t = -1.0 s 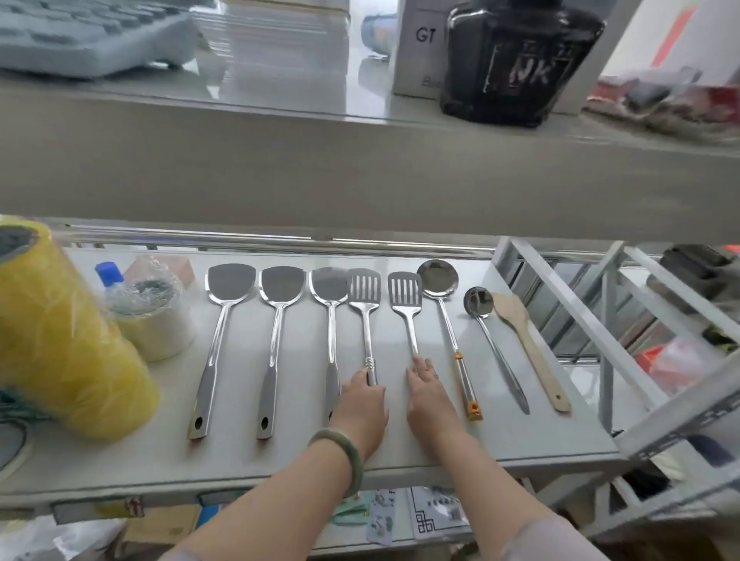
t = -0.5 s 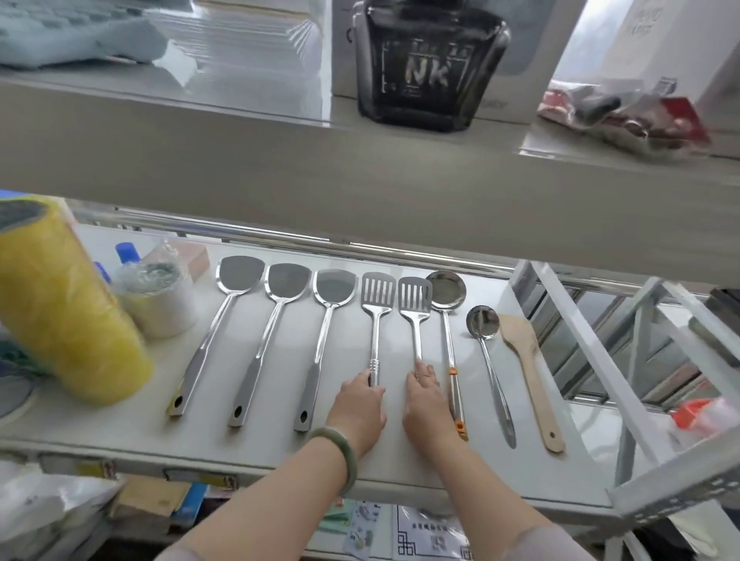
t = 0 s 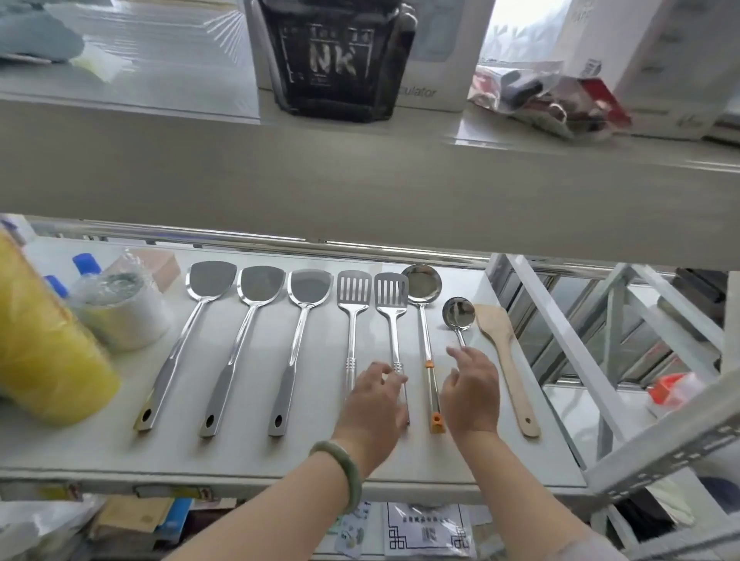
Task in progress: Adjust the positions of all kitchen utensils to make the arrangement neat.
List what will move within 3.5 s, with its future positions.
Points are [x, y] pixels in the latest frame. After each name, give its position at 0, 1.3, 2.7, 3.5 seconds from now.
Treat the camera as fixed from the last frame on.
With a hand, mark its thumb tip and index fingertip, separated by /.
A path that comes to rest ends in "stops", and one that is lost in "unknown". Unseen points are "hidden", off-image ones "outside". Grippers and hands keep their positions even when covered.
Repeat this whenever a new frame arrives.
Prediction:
steel ladle with orange-trimmed handle: [427, 340] [446, 347] stops
small steel ladle: [464, 345] [492, 369] [483, 370] [485, 373]
left hand: [406, 396]/[405, 368] [488, 425]/[467, 386] [474, 425]/[459, 382] [481, 423]/[459, 382]
right hand: [457, 373]/[452, 349] [500, 391]/[502, 382] [482, 401]/[477, 382] [528, 404]/[523, 380]

